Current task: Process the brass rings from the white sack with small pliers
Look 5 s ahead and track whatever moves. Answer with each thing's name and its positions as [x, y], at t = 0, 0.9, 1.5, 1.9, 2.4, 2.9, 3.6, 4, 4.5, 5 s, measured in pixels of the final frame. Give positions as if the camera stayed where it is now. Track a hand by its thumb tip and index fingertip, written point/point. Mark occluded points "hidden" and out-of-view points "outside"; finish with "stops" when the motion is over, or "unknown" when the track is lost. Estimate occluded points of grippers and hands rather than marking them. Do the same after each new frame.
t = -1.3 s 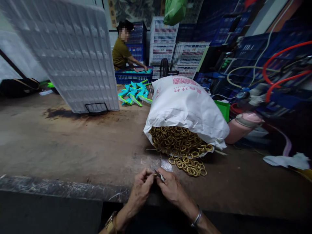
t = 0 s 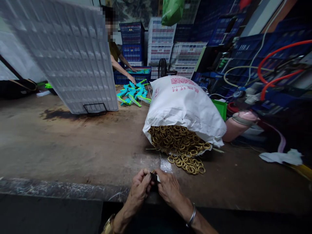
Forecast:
small cutting tool with white handle: [156, 178] [167, 166] [165, 169] [163, 170] [162, 170] [158, 177] [169, 155] [168, 155] [162, 165] [160, 167]
bunch of brass rings: hidden [144, 187] hidden hidden hidden hidden [145, 188] [144, 190] [141, 175] hidden
brass ring: hidden hidden hidden hidden hidden hidden hidden hidden [154, 168] [153, 176]
left hand: [151, 172]/[150, 176] [147, 172]/[149, 173] [154, 173]/[156, 173] [153, 171]/[151, 177] [155, 175]/[154, 184] [152, 173]/[151, 178] [149, 171]/[150, 181] [149, 173]/[151, 176] [150, 170]/[150, 168] [152, 176]/[157, 174]
right hand: [163, 183]/[155, 179] [174, 169]/[170, 167] [156, 173]/[159, 178] [155, 171]/[156, 175] [155, 169]/[156, 175] [162, 183]/[154, 178] [169, 155]/[168, 150] [170, 156]/[168, 155] [155, 167]/[158, 175] [155, 179]/[156, 176]

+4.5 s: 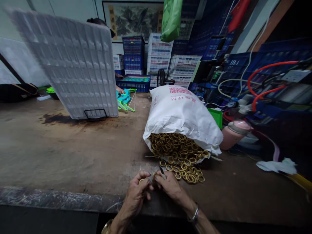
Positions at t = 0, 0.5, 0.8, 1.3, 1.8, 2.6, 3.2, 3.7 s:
small cutting tool with white handle: [162, 173] [160, 176] [161, 173] [159, 177] [155, 185] [162, 167] [164, 172] hidden
bunch of brass rings: [141, 183] hidden hidden hidden hidden [145, 197] [145, 193] [139, 187]
brass ring: [154, 176] [153, 185] [152, 183] [151, 179] [149, 181] hidden hidden hidden
brass ring: hidden hidden hidden hidden hidden hidden [153, 172] [149, 178]
left hand: [150, 178]/[150, 176] [153, 184]/[157, 183] [150, 182]/[153, 184] [152, 181]/[150, 192] [151, 180]/[149, 188] [149, 180]/[152, 189] [149, 178]/[150, 178] [151, 179]/[149, 186]
right hand: [155, 175]/[158, 184] [155, 188]/[156, 185] [152, 179]/[155, 185] [151, 178]/[153, 185] [158, 187]/[153, 188] [165, 170]/[164, 166] [156, 171]/[156, 176] unknown

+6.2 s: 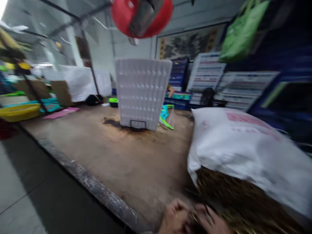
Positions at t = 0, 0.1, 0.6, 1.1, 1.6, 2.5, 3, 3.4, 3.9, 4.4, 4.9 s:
small cutting tool with white handle: hidden [208, 213] [208, 217] [212, 220] [206, 233] [219, 228] [224, 233] [216, 226] [218, 233] outside outside
bunch of brass rings: hidden [177, 213] [181, 218] hidden hidden outside [187, 222] [190, 222] [188, 222] [191, 228] outside
brass ring: hidden [194, 214] [194, 216] [197, 221] [201, 224] hidden hidden hidden hidden hidden hidden
left hand: [187, 203]/[189, 204] [191, 212]/[194, 212] [197, 220]/[199, 227] [196, 216]/[196, 228] [202, 221]/[196, 230] [199, 223]/[203, 226] [204, 222]/[201, 218] [206, 225]/[203, 229] [204, 223]/[201, 231] [208, 232]/outside [209, 232]/outside

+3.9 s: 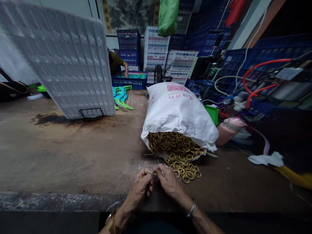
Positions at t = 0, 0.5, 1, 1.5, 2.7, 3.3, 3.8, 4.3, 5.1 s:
small cutting tool with white handle: [162, 173] [158, 178] [202, 173] [177, 169] [169, 177] [167, 182] [159, 187] [161, 188] [162, 185]
bunch of brass rings: [142, 178] [143, 181] [149, 191] [148, 190] hidden hidden hidden hidden hidden
brass ring: hidden hidden hidden hidden [161, 186] [158, 192] [150, 188] [152, 189] [152, 191]
left hand: [152, 172]/[151, 178] [153, 177]/[150, 182] [154, 176]/[157, 181] [151, 178]/[153, 178] [143, 213]/[143, 218] [148, 223]/[150, 220] [154, 191]/[152, 194] [150, 192]/[151, 195] [151, 191]/[152, 198]
right hand: [158, 172]/[155, 175] [163, 184]/[155, 178] [198, 171]/[200, 170] [176, 170]/[174, 166] [159, 178]/[158, 181] [156, 183]/[155, 183] [153, 183]/[150, 186] [153, 186]/[153, 193] [154, 184]/[153, 194]

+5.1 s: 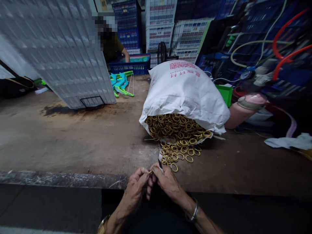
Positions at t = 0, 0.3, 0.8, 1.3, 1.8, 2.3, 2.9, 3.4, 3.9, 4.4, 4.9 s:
small cutting tool with white handle: [161, 167] [155, 178] [155, 179] [181, 170] [176, 167] [176, 168] [163, 170] [162, 169] [158, 175] [165, 169] [166, 165]
brass ring: [151, 172] [150, 173] [149, 175] [146, 176] hidden hidden hidden hidden hidden hidden hidden
brass ring: hidden hidden hidden hidden hidden [165, 166] [154, 168] [155, 171] [152, 170] [155, 180] [147, 175]
left hand: [148, 172]/[150, 179] [148, 171]/[148, 176] [149, 177]/[148, 183] [148, 176]/[149, 180] [150, 172]/[148, 172] [149, 169]/[148, 174] [152, 169]/[151, 176] [153, 171]/[152, 177] [149, 169]/[148, 174] [151, 177]/[150, 184] [147, 171]/[149, 169]
right hand: [153, 166]/[152, 175] [157, 181]/[151, 180] [160, 185]/[152, 181] [178, 170]/[175, 165] [179, 170]/[175, 166] [175, 169]/[174, 167] [155, 166]/[156, 171] [154, 167]/[156, 174] [160, 178]/[153, 176] [169, 173]/[161, 168] [167, 166]/[164, 160]

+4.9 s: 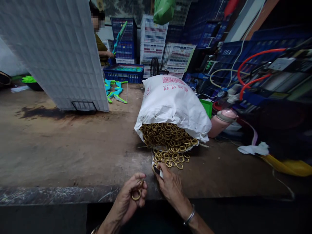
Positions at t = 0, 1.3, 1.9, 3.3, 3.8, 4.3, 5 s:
small cutting tool with white handle: [159, 172] [154, 176] [149, 182] [155, 171] [157, 168] [157, 168] [155, 172]
brass ring: [155, 168] [145, 178] [144, 177] hidden hidden hidden hidden
brass ring: hidden hidden hidden [150, 172] [147, 172] [147, 174] [143, 174]
left hand: [141, 179]/[143, 177] [143, 177]/[143, 187] [144, 175]/[142, 182] [145, 172]/[145, 172] [148, 173]/[148, 176] [145, 175]/[146, 179] [141, 173]/[141, 179]
right hand: [160, 174]/[157, 168] [145, 174]/[147, 180] [154, 187]/[146, 183] [157, 175]/[151, 169] [149, 166]/[148, 174] [148, 168]/[150, 175] [144, 172]/[147, 178]

